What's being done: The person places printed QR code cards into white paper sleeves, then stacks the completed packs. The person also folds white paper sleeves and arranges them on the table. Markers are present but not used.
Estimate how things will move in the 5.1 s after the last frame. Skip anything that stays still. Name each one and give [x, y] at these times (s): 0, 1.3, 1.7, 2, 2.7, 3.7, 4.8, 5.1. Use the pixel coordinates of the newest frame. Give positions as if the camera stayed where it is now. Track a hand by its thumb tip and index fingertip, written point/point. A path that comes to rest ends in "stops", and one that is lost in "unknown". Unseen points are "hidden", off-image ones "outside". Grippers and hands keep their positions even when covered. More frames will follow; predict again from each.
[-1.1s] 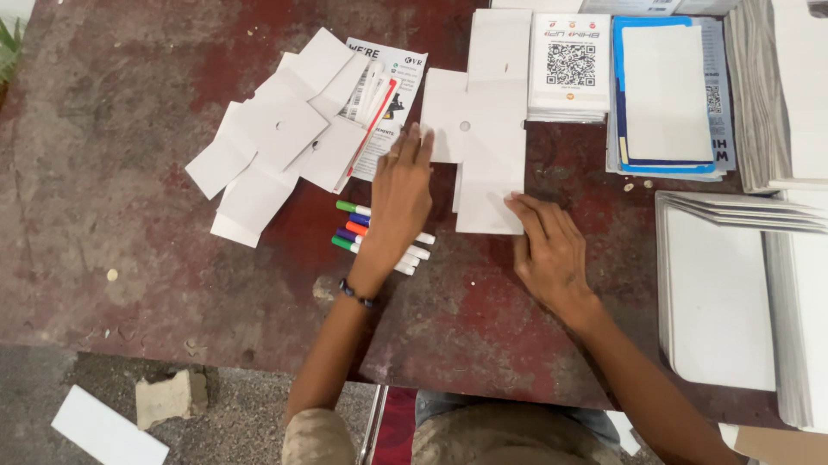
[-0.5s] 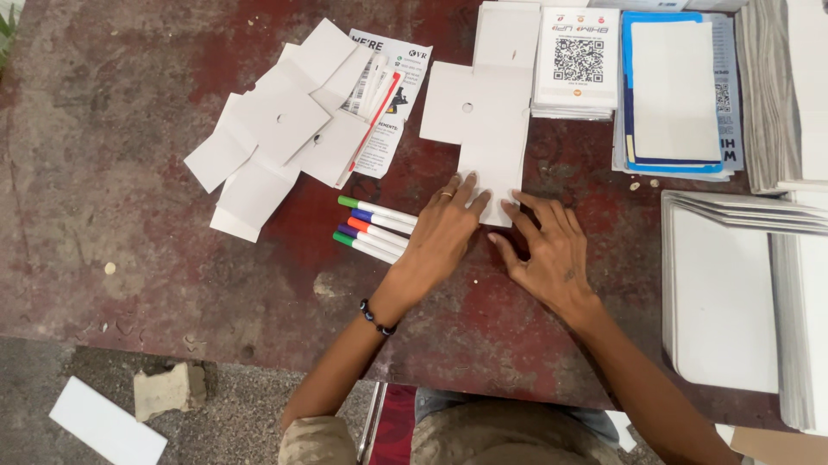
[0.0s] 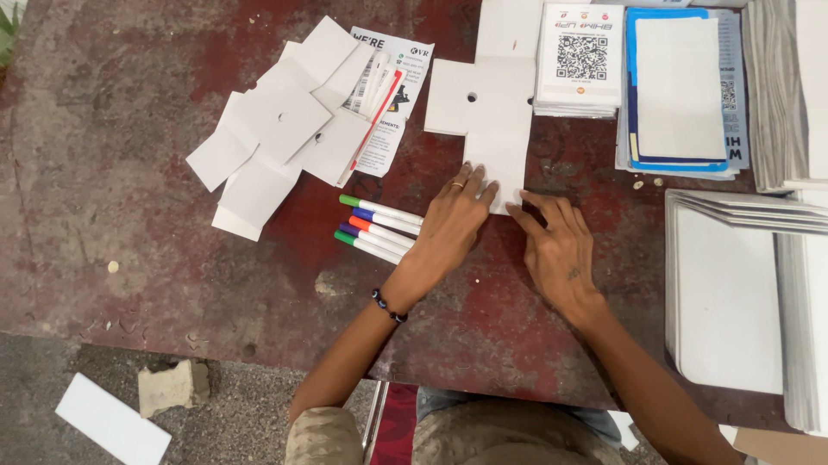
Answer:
white die-cut paper sleeve: [272, 105] [282, 117] [304, 190] [373, 201] [490, 127] [492, 124] [502, 105] [501, 107]
left hand: [466, 221]/[491, 182] [300, 159]/[304, 124] [311, 185]/[324, 165] [346, 210]/[368, 191] [403, 144]/[415, 121] [471, 237]/[461, 186] [474, 216]/[480, 183] [480, 208]/[478, 176]
right hand: [535, 228]/[513, 206] [517, 221]/[510, 203] [510, 219]/[524, 185] [510, 226]/[530, 190] [538, 229]/[507, 221] [492, 237]/[504, 217] [530, 225]/[517, 211] [526, 224]/[515, 212]

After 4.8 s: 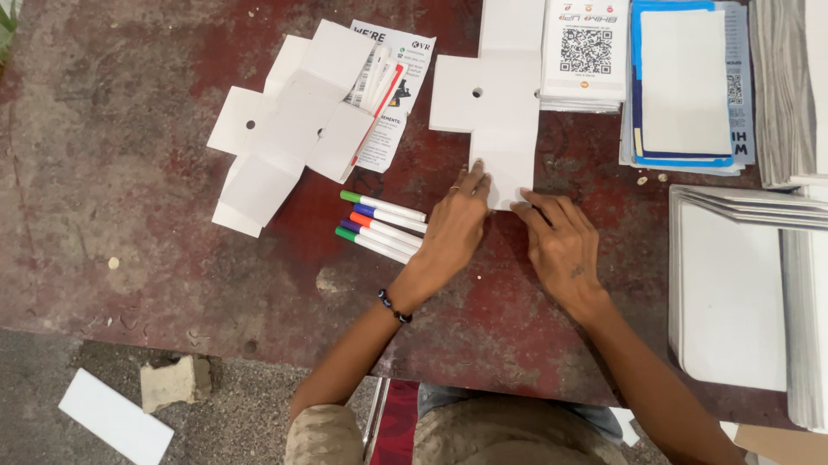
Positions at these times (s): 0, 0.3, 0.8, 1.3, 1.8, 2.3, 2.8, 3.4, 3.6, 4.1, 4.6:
white die-cut paper sleeve: [292, 125] [292, 125] [291, 127] [320, 154] [375, 184] [410, 120] [491, 119] [509, 104] [507, 98] stops
left hand: [476, 210]/[483, 176] [482, 203]/[480, 170] [352, 150]/[331, 133] [323, 177]/[329, 159] [361, 207]/[378, 184] [372, 170]/[399, 165] [418, 126]/[437, 102] [474, 206]/[465, 164] [487, 222]/[478, 179] [459, 221]/[470, 176] [474, 204]/[467, 173]
right hand: [533, 220]/[520, 206] [530, 219]/[519, 207] [519, 213]/[517, 204] [520, 212]/[518, 199] [517, 214]/[540, 178] [546, 215]/[541, 216] [521, 227]/[511, 219] [527, 228]/[499, 204] [533, 231]/[501, 203] [526, 223]/[511, 206] [531, 224]/[512, 205]

